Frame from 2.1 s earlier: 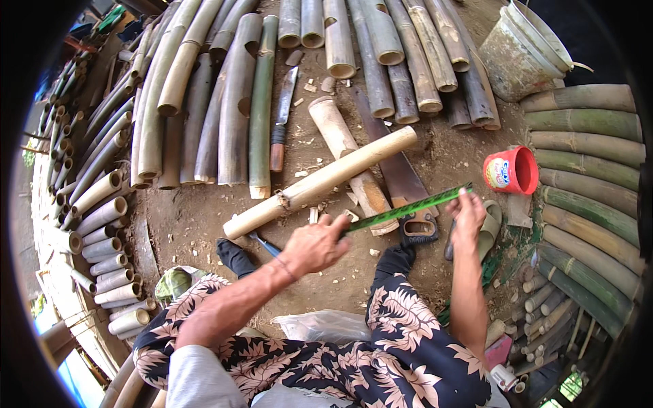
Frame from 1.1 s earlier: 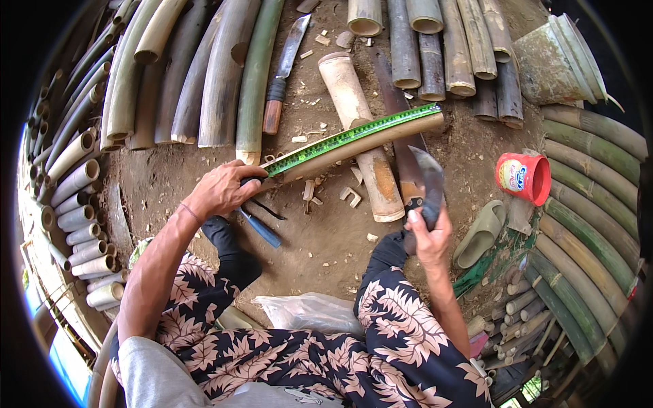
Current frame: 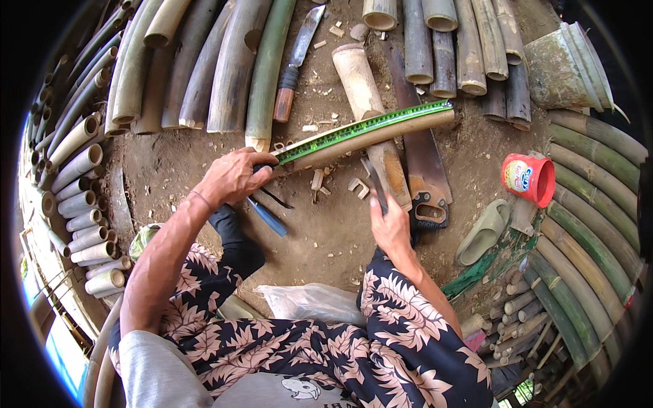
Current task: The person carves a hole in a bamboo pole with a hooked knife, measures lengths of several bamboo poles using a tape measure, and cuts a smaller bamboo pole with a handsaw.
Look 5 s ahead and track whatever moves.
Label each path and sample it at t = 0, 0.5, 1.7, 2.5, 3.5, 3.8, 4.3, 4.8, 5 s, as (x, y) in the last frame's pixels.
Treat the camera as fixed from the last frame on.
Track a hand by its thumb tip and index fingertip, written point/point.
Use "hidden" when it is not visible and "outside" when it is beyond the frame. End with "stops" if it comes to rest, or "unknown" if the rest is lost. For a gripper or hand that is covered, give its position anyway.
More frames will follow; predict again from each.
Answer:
tape measure with green blade: (262, 166) (237, 127) (216, 147) stops
hooked knife: (377, 191) (453, 240) (452, 252) stops
handsaw: (421, 153) (421, 153) (542, 254) (451, 221) (433, 244) (437, 232) (434, 234) (432, 230) (417, 156)
pale yellow bamboo pole: (345, 146) (345, 146) (388, 132) (399, 149) (396, 147) (394, 146) (392, 143) (393, 142) (399, 143)
left hand: (268, 170)/(272, 160) (243, 128)/(231, 115) (377, 144)/(380, 112) (396, 150)/(381, 131) (391, 144)/(362, 132) (388, 138)/(360, 131) (384, 135)/(360, 130) stops
right hand: (374, 202)/(375, 193) (440, 253)/(462, 238) (478, 352)/(488, 327) (443, 284)/(462, 258) (430, 327)/(444, 303) (432, 299)/(446, 273) (433, 325)/(447, 299) (434, 326)/(447, 301) (423, 241)/(439, 211)

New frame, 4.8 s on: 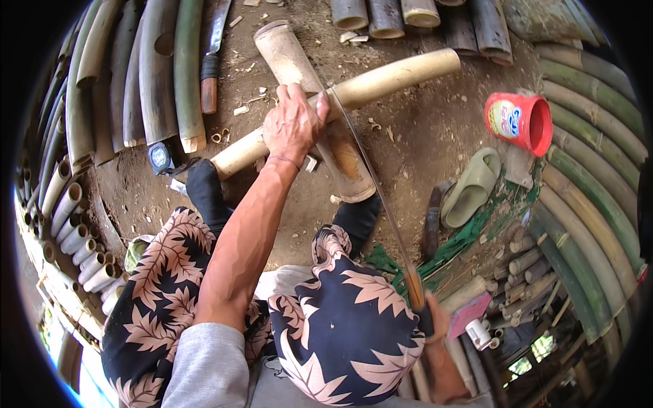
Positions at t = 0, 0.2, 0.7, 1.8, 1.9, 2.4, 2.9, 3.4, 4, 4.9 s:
handsaw: (384, 204) (348, 115) (351, 123) (383, 216) (375, 194) (359, 147) (343, 114) (352, 112) (359, 137) (357, 122)
left hand: (321, 95)/(296, 97) (326, 94)/(299, 95) (325, 92)/(298, 94) (388, 94)/(373, 87) (390, 94)/(372, 87) (395, 92)/(376, 82) (396, 93)/(381, 83) (398, 95)/(378, 82) (396, 92)/(378, 86) (387, 94)/(375, 80)
right hand: (413, 308)/(425, 280) (384, 213)/(397, 176) (389, 226)/(403, 188) (413, 308)/(424, 280) (404, 287)/(415, 258) (390, 243)/(401, 210) (384, 219)/(395, 187) (382, 199)/(394, 161) (393, 230)/(404, 193) (393, 208)/(403, 172)

